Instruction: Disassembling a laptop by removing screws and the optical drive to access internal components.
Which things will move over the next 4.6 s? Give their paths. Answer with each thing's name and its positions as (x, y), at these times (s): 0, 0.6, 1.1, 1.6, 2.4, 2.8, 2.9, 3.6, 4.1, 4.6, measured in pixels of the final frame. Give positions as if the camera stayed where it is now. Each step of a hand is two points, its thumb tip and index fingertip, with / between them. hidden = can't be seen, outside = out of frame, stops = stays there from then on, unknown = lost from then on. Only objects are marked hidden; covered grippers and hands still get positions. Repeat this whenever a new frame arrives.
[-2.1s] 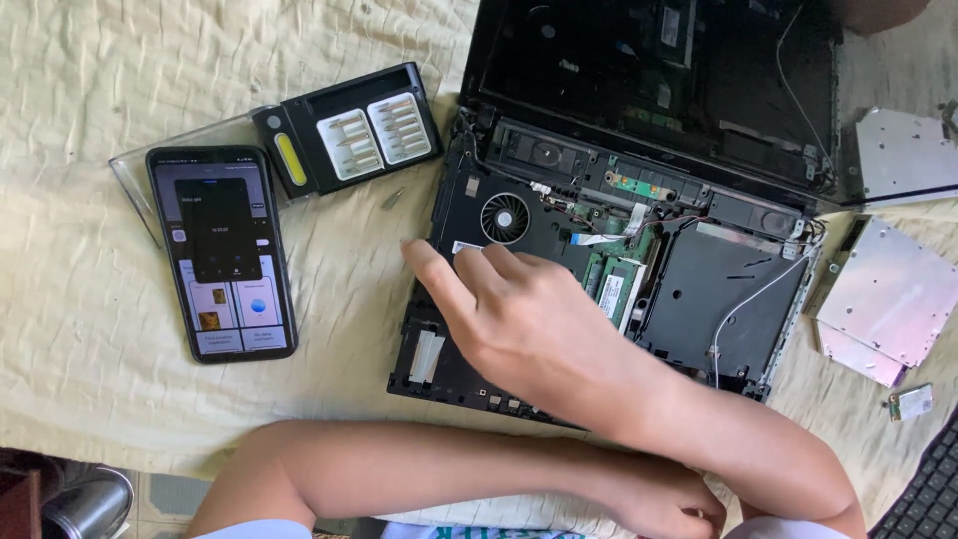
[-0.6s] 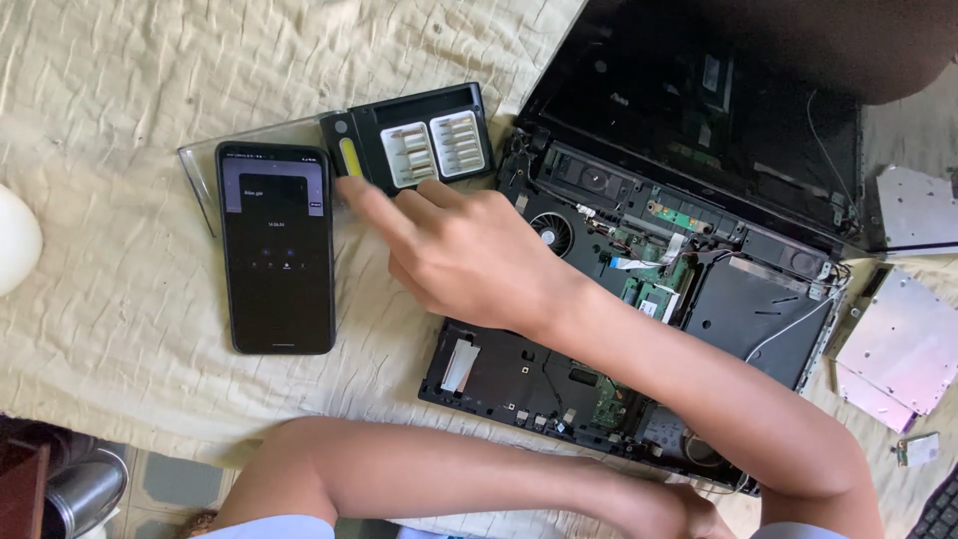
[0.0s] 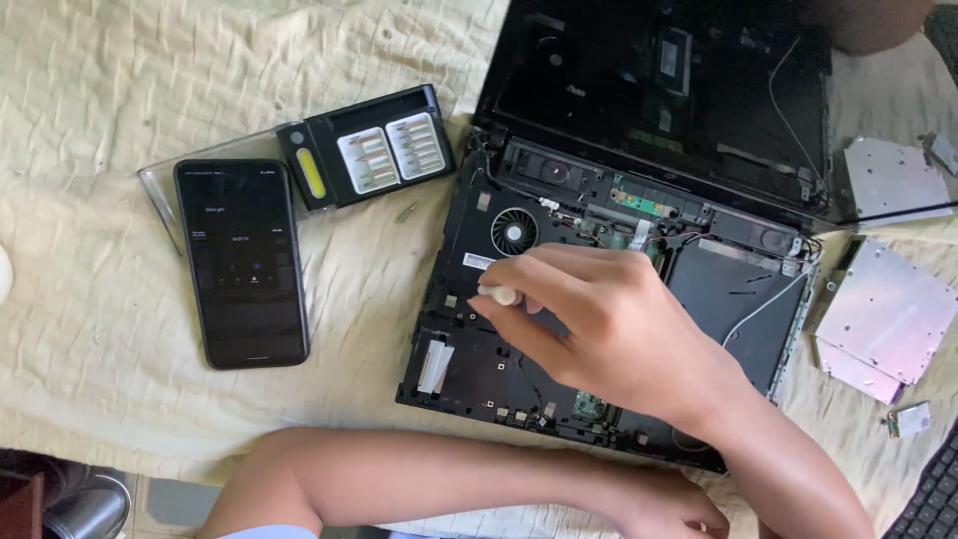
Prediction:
small white screwdriver: (500, 295) (531, 284) (528, 282) hidden hidden hidden hidden hidden hidden hidden
left hand: outside outside outside outside outside outside outside outside outside (536, 410)/(568, 433)
right hand: (491, 302)/(499, 293) (530, 291)/(533, 283) (523, 291)/(530, 285) (513, 280)/(518, 289) (493, 279)/(499, 271) (476, 301)/(452, 270) (471, 307)/(446, 274) (478, 302)/(493, 293) (495, 305)/(462, 276) (486, 321)/(480, 297)

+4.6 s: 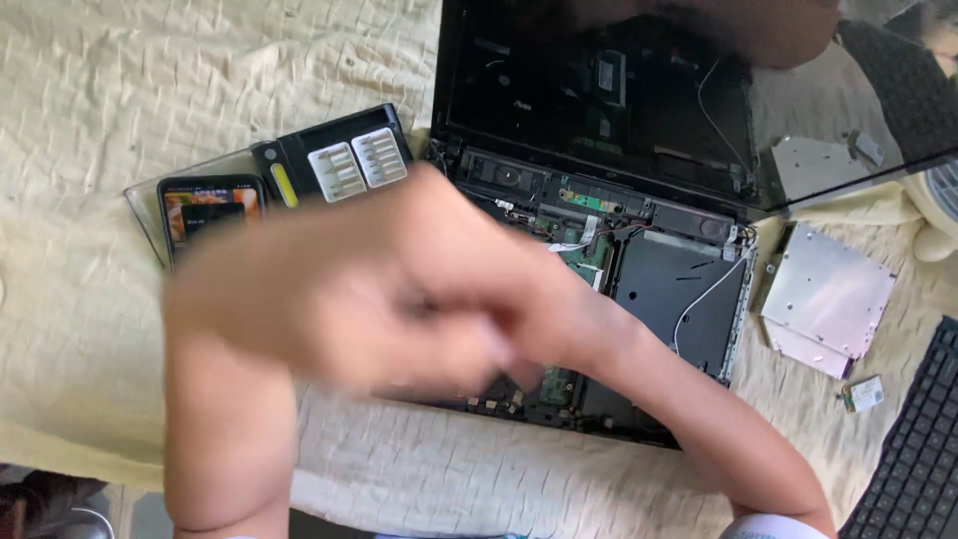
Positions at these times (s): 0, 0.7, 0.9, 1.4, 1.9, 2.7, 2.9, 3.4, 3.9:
left hand: (464, 345)/(495, 366) (404, 312)/(450, 289) (445, 323)/(451, 297) (457, 298)/(412, 292) (433, 301)/(453, 279) (478, 288)/(410, 289) (472, 272)/(427, 285) (443, 290)/(450, 271) (437, 304)/(463, 256)
right hand: (445, 304)/(441, 287) (398, 348)/(423, 289) (400, 326)/(432, 295) (420, 292)/(463, 292) (436, 300)/(431, 292) (422, 290)/(463, 301) (431, 280)/(452, 290) (433, 285)/(433, 266) (457, 294)/(452, 288)

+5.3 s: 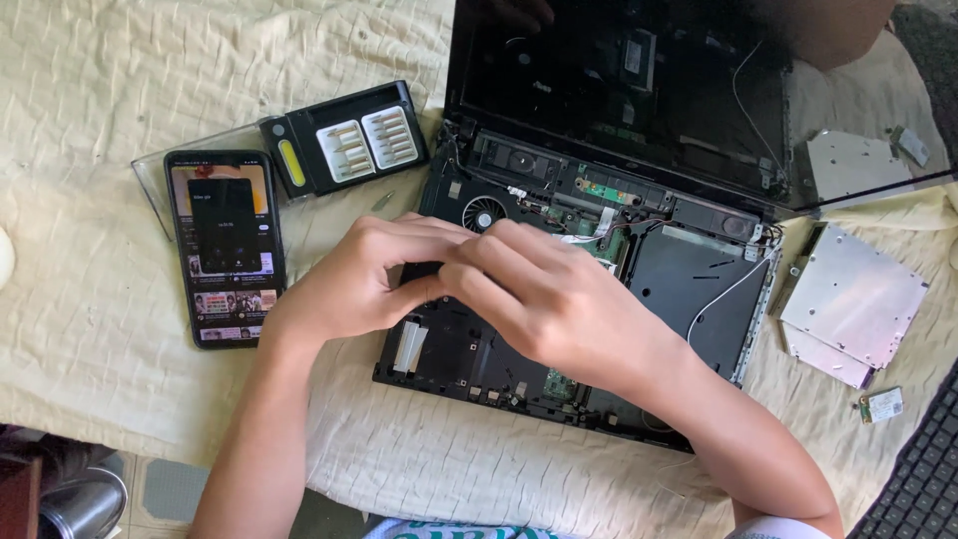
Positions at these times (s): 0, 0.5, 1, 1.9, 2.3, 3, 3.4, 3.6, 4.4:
left hand: (460, 297)/(483, 261) (456, 302)/(479, 256) (469, 302)/(485, 261) (446, 323)/(468, 293) (437, 318)/(466, 289) (436, 333)/(468, 299) (444, 332)/(477, 306) (443, 327)/(468, 311) (443, 331)/(459, 314)
right hand: (469, 287)/(457, 276) (468, 293)/(453, 280) (468, 298)/(448, 280) (445, 300)/(456, 299) (446, 303)/(459, 308) (459, 319)/(457, 317) (464, 320)/(451, 313) (466, 323)/(451, 320) (455, 316)/(470, 315)

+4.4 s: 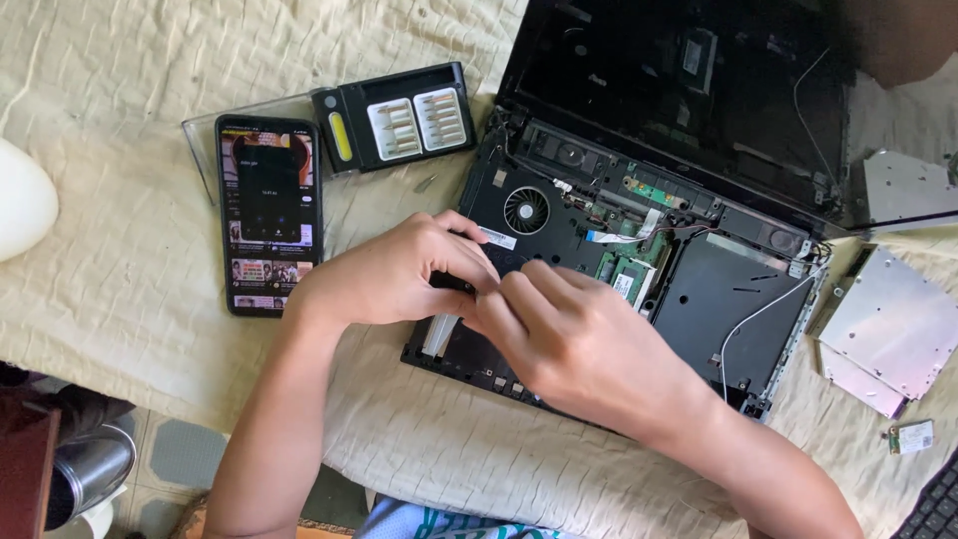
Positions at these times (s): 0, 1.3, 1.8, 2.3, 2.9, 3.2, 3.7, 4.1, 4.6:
left hand: (478, 322)/(497, 307) (461, 306)/(484, 288) (453, 295)/(482, 282) (449, 291)/(463, 274) (469, 284)/(490, 271) (463, 268)/(471, 260) (477, 281)/(483, 271) (479, 283)/(468, 268) (477, 288)/(486, 270)
right hand: (495, 308)/(512, 308) (497, 302)/(494, 300) (466, 293)/(493, 295) (469, 296)/(491, 287) (499, 284)/(502, 282) (477, 291)/(515, 277) (472, 274)/(489, 263) (468, 274)/(497, 250) (484, 282)/(494, 274)

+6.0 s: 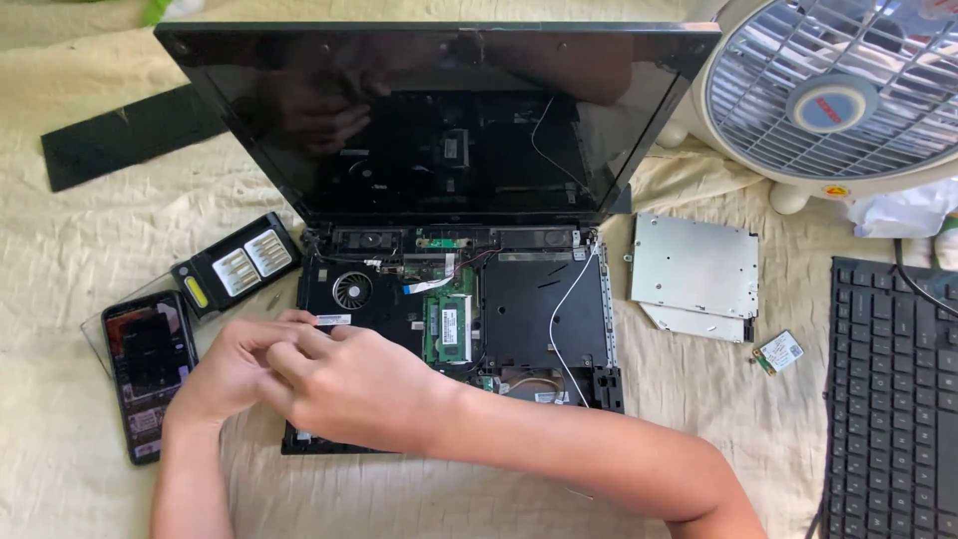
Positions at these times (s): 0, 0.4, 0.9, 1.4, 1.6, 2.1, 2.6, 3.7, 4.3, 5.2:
left hand: (303, 372)/(323, 354) (309, 379)/(325, 360) (313, 380)/(335, 347) (311, 386)/(322, 357) (294, 372)/(299, 352) (335, 362)/(323, 361) (336, 355)/(309, 373) (348, 342)/(330, 364) (346, 346)/(340, 368) (349, 371)/(346, 363)
right hand: (301, 379)/(288, 369) (314, 370)/(326, 380) (306, 381)/(304, 381) (294, 385)/(289, 382) (281, 392)/(268, 384) (297, 375)/(283, 369) (279, 358)/(294, 343) (325, 339)/(336, 338) (341, 342)/(340, 347) (366, 352)/(373, 354)

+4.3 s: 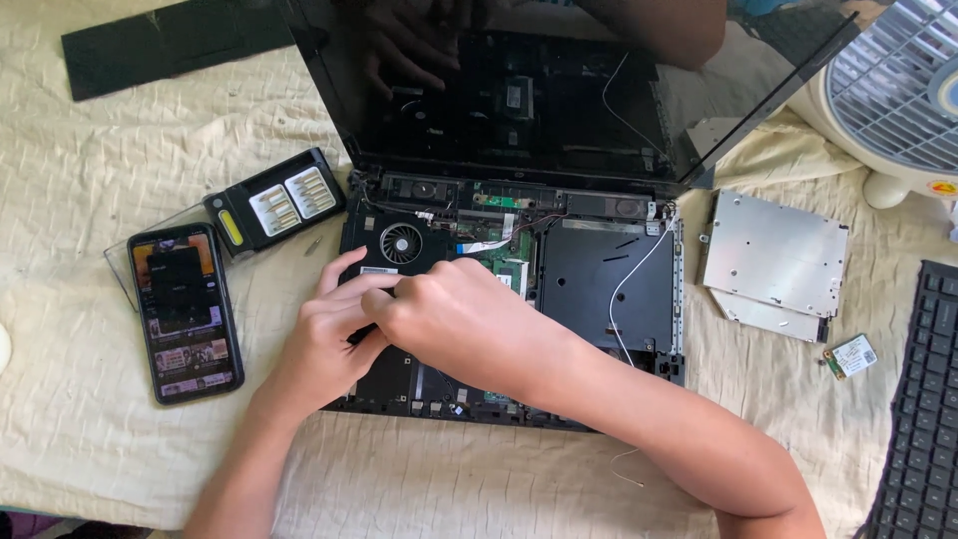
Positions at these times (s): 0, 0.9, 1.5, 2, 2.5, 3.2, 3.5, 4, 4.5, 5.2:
left hand: (408, 313)/(400, 336) (409, 341)/(408, 332) (422, 341)/(439, 328) (416, 343)/(423, 334) (421, 337)/(434, 321) (417, 338)/(429, 318) (418, 333)/(418, 319) (409, 341)/(420, 327) (426, 337)/(431, 317) (420, 347)/(432, 325)
right hand: (406, 309)/(405, 314) (436, 324)/(444, 327) (465, 334)/(462, 343) (440, 335)/(432, 338) (453, 334)/(462, 342) (460, 349)/(445, 343) (429, 332)/(423, 329) (435, 337)/(425, 336) (436, 357)/(431, 358) (442, 345)/(437, 346)

